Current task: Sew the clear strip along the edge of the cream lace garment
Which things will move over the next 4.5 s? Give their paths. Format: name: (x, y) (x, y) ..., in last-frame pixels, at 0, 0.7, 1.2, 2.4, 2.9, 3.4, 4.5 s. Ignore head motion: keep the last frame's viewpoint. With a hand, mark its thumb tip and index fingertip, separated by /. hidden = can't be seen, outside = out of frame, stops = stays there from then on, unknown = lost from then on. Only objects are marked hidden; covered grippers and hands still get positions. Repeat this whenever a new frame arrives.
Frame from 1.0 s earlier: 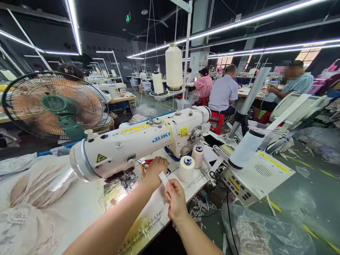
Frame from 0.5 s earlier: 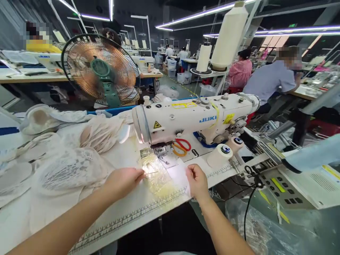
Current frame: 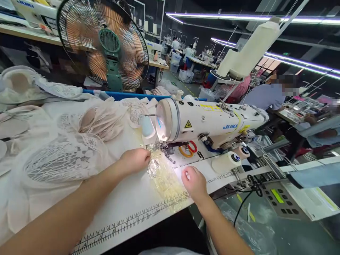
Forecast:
left hand: (144, 157)/(143, 164) (150, 163)/(151, 166) (148, 167)/(156, 167) (148, 163)/(154, 162) stops
right hand: (185, 171)/(184, 175) (180, 166)/(179, 170) (179, 165)/(181, 169) (176, 165)/(176, 163) (177, 167)/(177, 163) (177, 168)/(177, 165) (178, 168)/(178, 167)

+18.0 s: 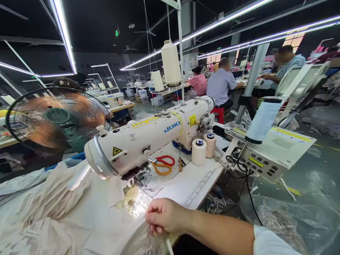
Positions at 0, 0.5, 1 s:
cream lace garment: (139, 239) (129, 236) outside
right hand: (141, 226)/(144, 225) (148, 248)/(163, 235) (149, 241)/(163, 238)

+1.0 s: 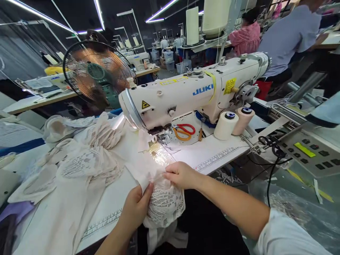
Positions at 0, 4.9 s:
cream lace garment: (158, 193) (176, 186)
left hand: (159, 182)/(154, 197) (157, 158)/(159, 149)

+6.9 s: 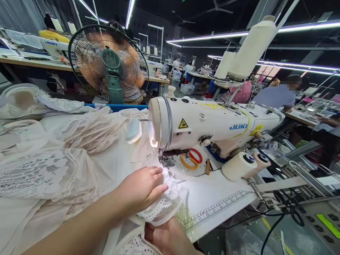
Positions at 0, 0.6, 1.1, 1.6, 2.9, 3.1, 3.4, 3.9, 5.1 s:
cream lace garment: (151, 212) (147, 207) (131, 213) (132, 223) (139, 204) (138, 202) (134, 208) (129, 206) (145, 207)
left hand: (165, 185)/(163, 179) (163, 182)/(159, 168) (145, 187)/(157, 173) (156, 192)/(161, 196) (143, 173)/(158, 168) (140, 174)/(155, 165) (152, 179)/(156, 182) (149, 160)/(141, 169) (156, 191)/(159, 189)
right hand: (151, 240)/(137, 202) (147, 225)/(130, 203) (177, 197)/(168, 181) (173, 192)/(172, 196) (177, 188)/(169, 188) (176, 188)/(168, 188) (177, 186)/(169, 185) (145, 246)/(139, 220) (168, 211)/(156, 196)

